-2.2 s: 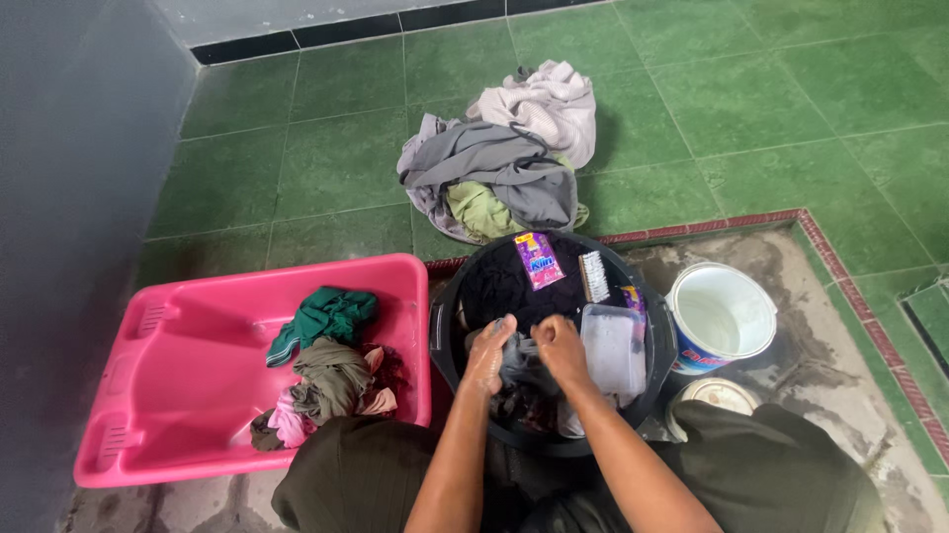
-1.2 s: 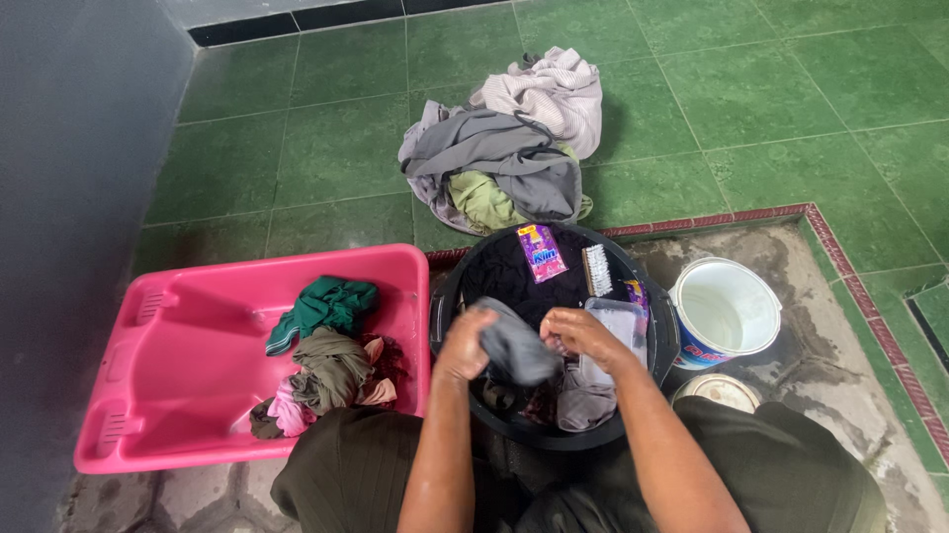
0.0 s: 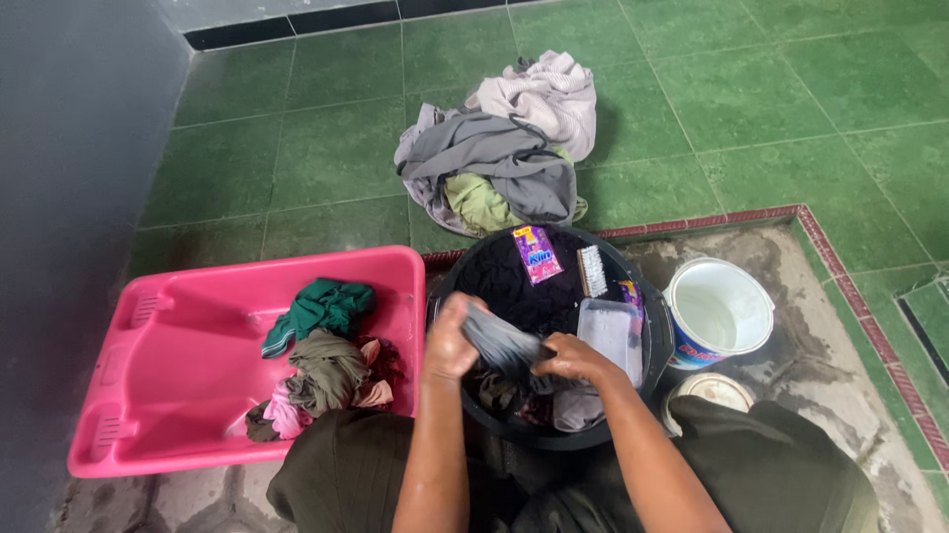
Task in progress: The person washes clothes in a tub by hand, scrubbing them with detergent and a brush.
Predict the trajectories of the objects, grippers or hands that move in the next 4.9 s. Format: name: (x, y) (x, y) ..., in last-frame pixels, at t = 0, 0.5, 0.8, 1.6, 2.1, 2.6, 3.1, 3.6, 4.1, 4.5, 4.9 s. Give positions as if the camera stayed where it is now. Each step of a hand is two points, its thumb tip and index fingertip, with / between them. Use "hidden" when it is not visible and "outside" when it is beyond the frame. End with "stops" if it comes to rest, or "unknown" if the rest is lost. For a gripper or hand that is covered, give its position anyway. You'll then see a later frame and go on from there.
small wet grey garment: (503, 343) (535, 355) (511, 358) (527, 362) (533, 357) (523, 367) (512, 366) (513, 362) (518, 354) (527, 361) (532, 355)
left hand: (458, 304)/(468, 309) (492, 323)/(507, 334) (482, 323)/(505, 331) (502, 332)/(501, 336) (503, 332)/(507, 343) (511, 311)/(510, 322) (500, 316)/(494, 318) (504, 338)/(495, 336) (488, 325)/(490, 329) (512, 322)/(526, 338) (525, 343)/(513, 343)
right hand: (537, 373)/(542, 355) (485, 356)/(494, 351) (502, 327)/(514, 327) (576, 315)/(566, 313) (582, 319)/(577, 318) (529, 315)/(536, 310) (528, 345)/(532, 336) (521, 352)/(525, 341) (533, 324)/(528, 319) (538, 301)/(546, 321) (572, 280)/(575, 271)

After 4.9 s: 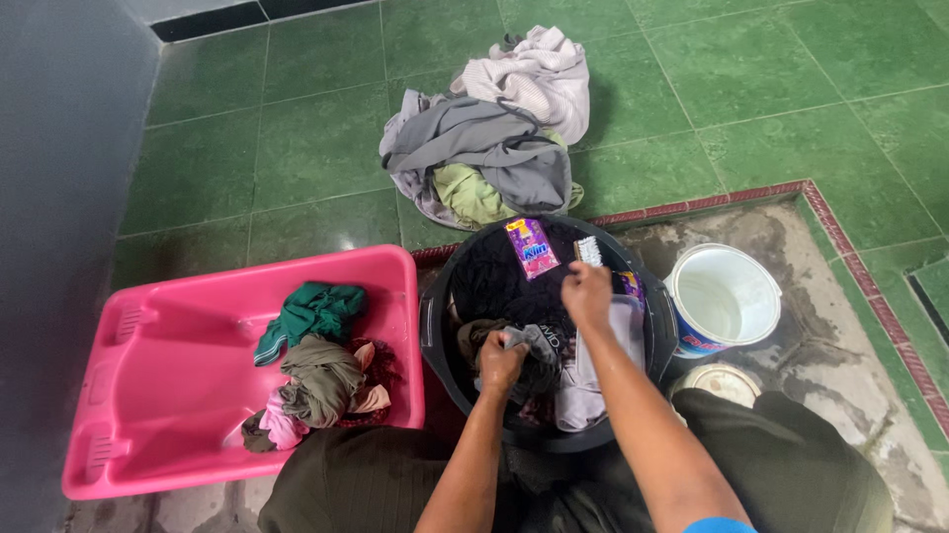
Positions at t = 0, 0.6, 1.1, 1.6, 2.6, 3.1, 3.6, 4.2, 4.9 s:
small wet grey garment: (534, 357) (531, 353) (526, 352) (519, 346) (528, 354) (538, 374) (527, 362) (544, 375) (523, 364)
white scrub brush: (590, 259) (589, 257) (545, 319) (543, 350) (549, 342) (565, 354) (545, 362) (568, 349) (536, 359)
left hand: (526, 344)/(514, 345) (528, 340)/(527, 339) (514, 343)/(511, 345) (509, 345)/(514, 348) (502, 349)/(534, 356) (511, 356)/(539, 363) (500, 345)/(537, 349) (509, 351)/(552, 353) (496, 345)/(539, 346)
right hand: (571, 277)/(574, 267) (580, 268)/(606, 240) (533, 322)/(556, 301) (530, 360)/(534, 325) (535, 336)/(535, 315) (563, 344)/(563, 320) (543, 368)/(541, 342) (566, 340)/(565, 320) (528, 353)/(526, 330)

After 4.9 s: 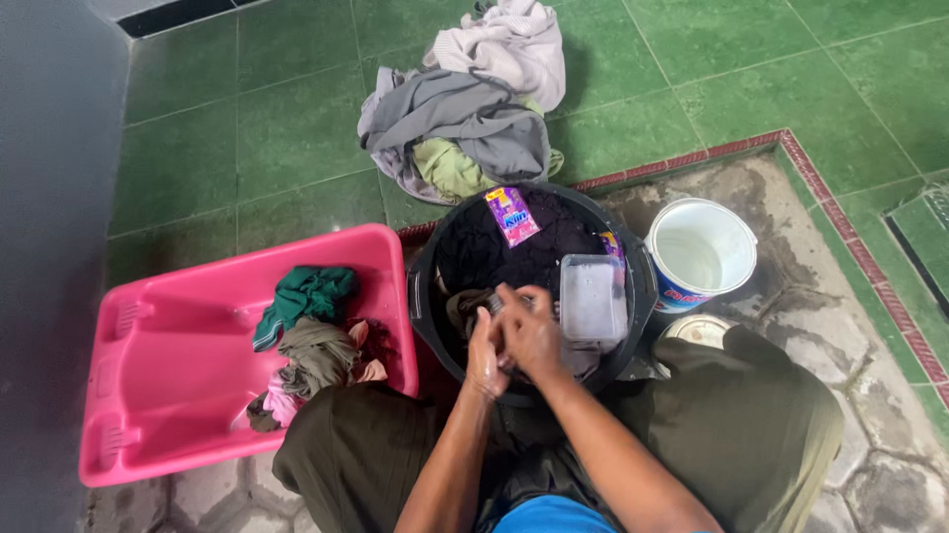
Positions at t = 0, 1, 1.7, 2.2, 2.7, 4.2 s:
white scrub brush: (507, 312) (531, 298) stops
left hand: (474, 306)/(516, 305) (472, 309)/(512, 304) (486, 310)/(520, 319) (489, 313)/(497, 306) (492, 317)/(481, 294) (485, 313)/(498, 303)
right hand: (503, 310)/(501, 289) (526, 299)/(526, 280) (540, 293)/(539, 285) (539, 295)/(532, 279) (517, 313)/(516, 289) (520, 309)/(534, 303)

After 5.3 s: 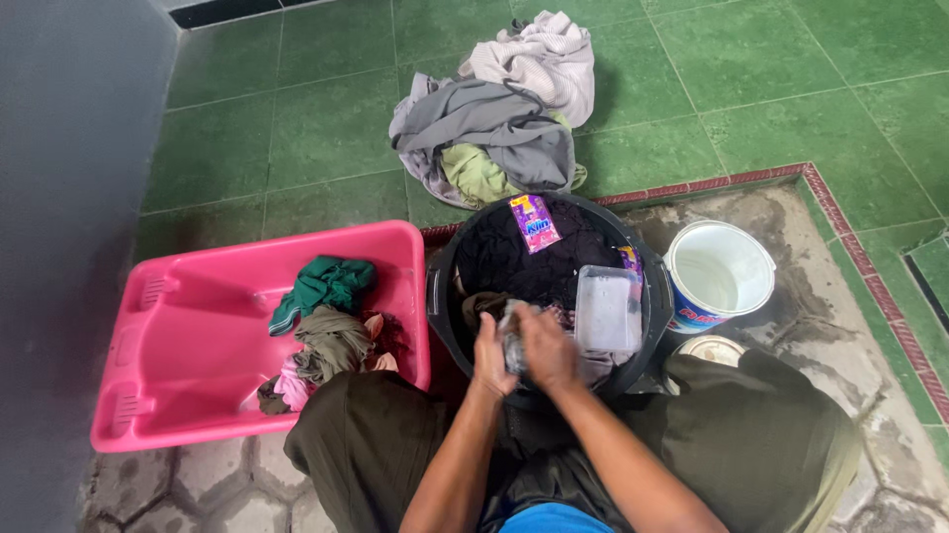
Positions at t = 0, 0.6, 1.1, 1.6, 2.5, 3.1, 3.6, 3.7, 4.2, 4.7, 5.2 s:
small wet grey garment: (512, 345) (522, 346) (522, 354) (516, 342) (535, 295) (519, 325) (535, 350) (541, 353) (532, 351) (516, 327) (515, 331)
white scrub brush: (522, 327) (542, 311) (533, 324) (517, 328) (582, 253) (520, 317) (536, 310) (543, 299) (531, 304) (556, 308) (533, 312)
left hand: (483, 313)/(524, 317) (482, 316)/(531, 312) (477, 317)/(527, 313) (473, 311)/(524, 314) (527, 320)/(515, 299) (500, 311)/(522, 310) (514, 319)/(533, 313) (517, 319)/(535, 313) (504, 319)/(531, 316) (503, 309)/(506, 296) (495, 302)/(510, 301)
right hand: (522, 329)/(513, 313) (547, 306)/(539, 292) (544, 312)/(536, 297) (524, 333)/(515, 321) (544, 277)/(553, 256) (513, 326)/(510, 300) (531, 303)/(530, 288) (540, 296)/(542, 279) (529, 298)/(530, 281) (558, 296)/(561, 289) (527, 317)/(533, 302)

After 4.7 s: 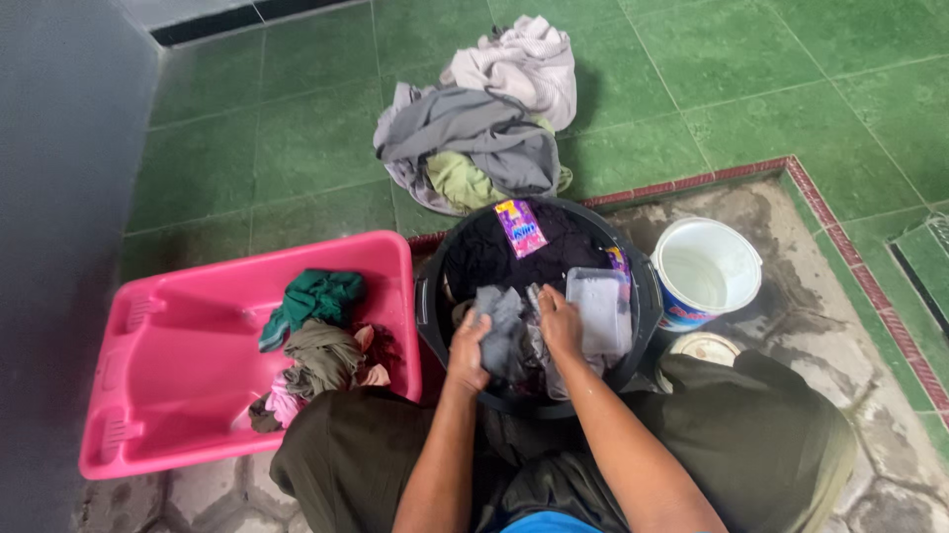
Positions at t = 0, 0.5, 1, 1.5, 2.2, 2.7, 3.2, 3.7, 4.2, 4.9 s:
white scrub brush: (540, 309) (517, 315) (526, 295) (520, 298) (505, 313) (521, 307) (520, 311) (525, 314) (531, 312) (549, 300)
left hand: (486, 314)/(489, 301) (477, 308)/(493, 305) (488, 311)/(481, 303) (481, 316)/(491, 320) (474, 314)/(509, 311) stops
right hand: (541, 297)/(544, 290) (511, 321)/(516, 305) (532, 298)/(535, 274) (521, 300)/(523, 275) (507, 319)/(504, 296) (522, 309)/(520, 285) (521, 313)/(520, 289) (521, 319)/(521, 290) (531, 314)/(528, 287) (552, 298)/(552, 284)

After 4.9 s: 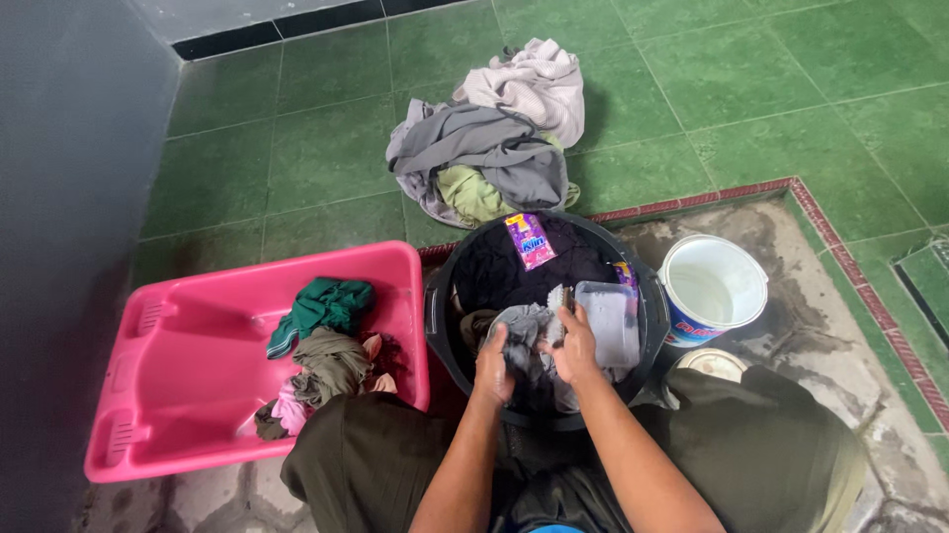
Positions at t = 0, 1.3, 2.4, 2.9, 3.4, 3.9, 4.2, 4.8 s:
small wet grey garment: (523, 342) (524, 353) (529, 347) (503, 343) (503, 355) (511, 349) (501, 350) (517, 361)
white scrub brush: (559, 312) (540, 318) (550, 312) (499, 345) (503, 348) (521, 337) (498, 349) (519, 335)
right hand: (562, 310)/(562, 297) (539, 320)/(544, 297) (548, 338)/(541, 299) (502, 356)/(498, 328) (505, 352)/(502, 324) (520, 341)/(519, 315) (502, 360)/(499, 334) (522, 332)/(519, 312)

